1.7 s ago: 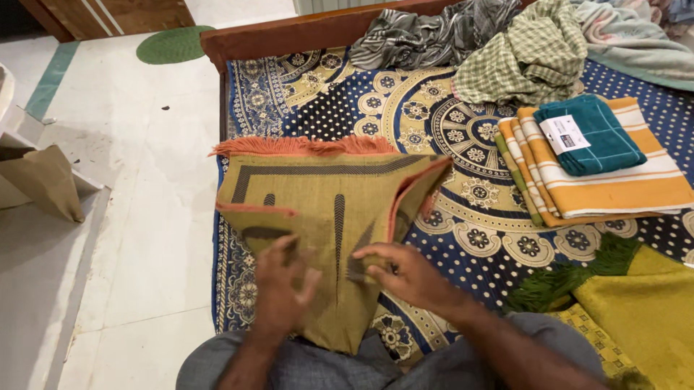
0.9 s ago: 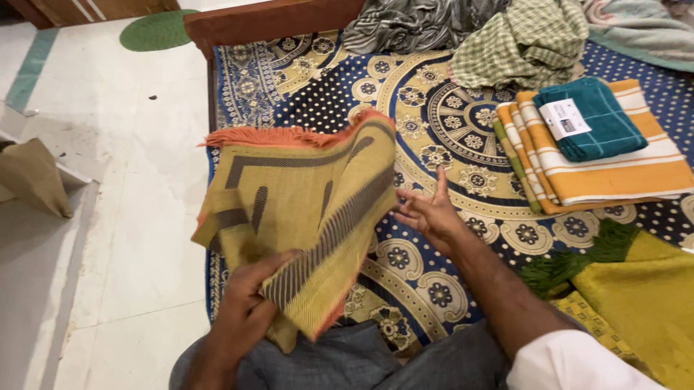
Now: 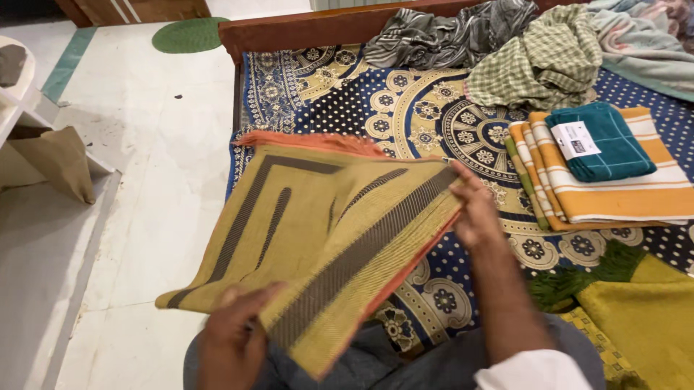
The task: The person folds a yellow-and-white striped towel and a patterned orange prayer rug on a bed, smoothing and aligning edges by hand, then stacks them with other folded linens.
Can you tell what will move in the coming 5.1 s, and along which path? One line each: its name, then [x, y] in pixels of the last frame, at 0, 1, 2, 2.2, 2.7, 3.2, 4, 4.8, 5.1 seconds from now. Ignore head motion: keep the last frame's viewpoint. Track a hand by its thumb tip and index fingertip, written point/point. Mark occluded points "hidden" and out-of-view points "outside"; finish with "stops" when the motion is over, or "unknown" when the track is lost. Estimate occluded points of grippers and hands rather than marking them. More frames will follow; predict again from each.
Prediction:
olive prayer rug with orange fringe: [314, 238] [341, 28] [371, 164] [371, 182] [365, 194] [371, 203] [368, 220] [373, 228] [373, 228]
left hand: [252, 323]/[275, 281] outside [275, 233]/[281, 235] [265, 229]/[269, 233] [268, 245]/[271, 245] [280, 249]/[279, 248] [283, 262]/[270, 279] [359, 224]/[351, 196] [357, 218]/[356, 192]
right hand: [455, 185]/[452, 168] outside [470, 221]/[480, 222] [466, 220]/[471, 214] [465, 239]/[467, 237] [463, 258]/[466, 257] [473, 315]/[472, 312] [404, 281]/[386, 253] [405, 280]/[389, 255]

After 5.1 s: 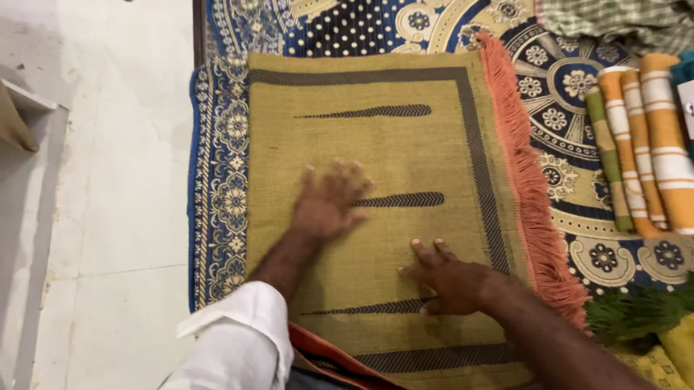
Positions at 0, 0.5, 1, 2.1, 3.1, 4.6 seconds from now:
olive prayer rug with orange fringe: [385, 217] [385, 217] [385, 217] [385, 236] [374, 196] [385, 189]
left hand: [360, 212]/[360, 175] [265, 175]/[252, 147] [264, 173]/[248, 144] [270, 329]/[265, 320] [268, 276]/[248, 246] [250, 245]/[239, 246]
right hand: [423, 314]/[401, 270] [373, 279]/[372, 236] [366, 185]/[384, 144] outside/[420, 363] [500, 260]/[509, 210] [514, 209]/[518, 206]

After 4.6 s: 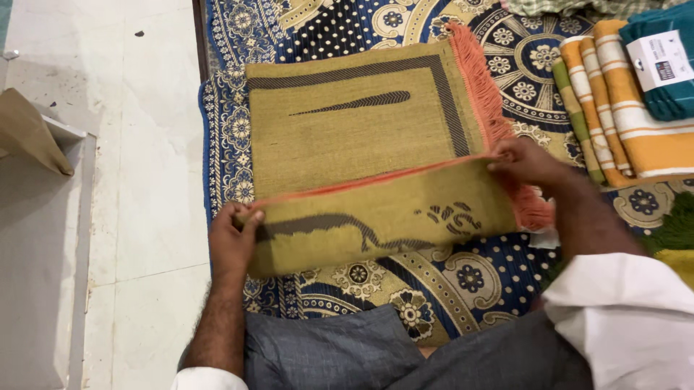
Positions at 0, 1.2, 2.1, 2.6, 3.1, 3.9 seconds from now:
olive prayer rug with orange fringe: [374, 163] [373, 216] [396, 139] [376, 223] [374, 217] [417, 166]
left hand: [259, 215]/[250, 216] [248, 327]/[245, 326] [226, 258]/[217, 266] [227, 273]/[226, 248] [235, 261]/[244, 241] [137, 259]/[144, 244]
right hand: [492, 168]/[495, 166] [552, 292]/[545, 295] [644, 217]/[637, 207] [571, 233]/[561, 232] [560, 223]/[548, 226] outside

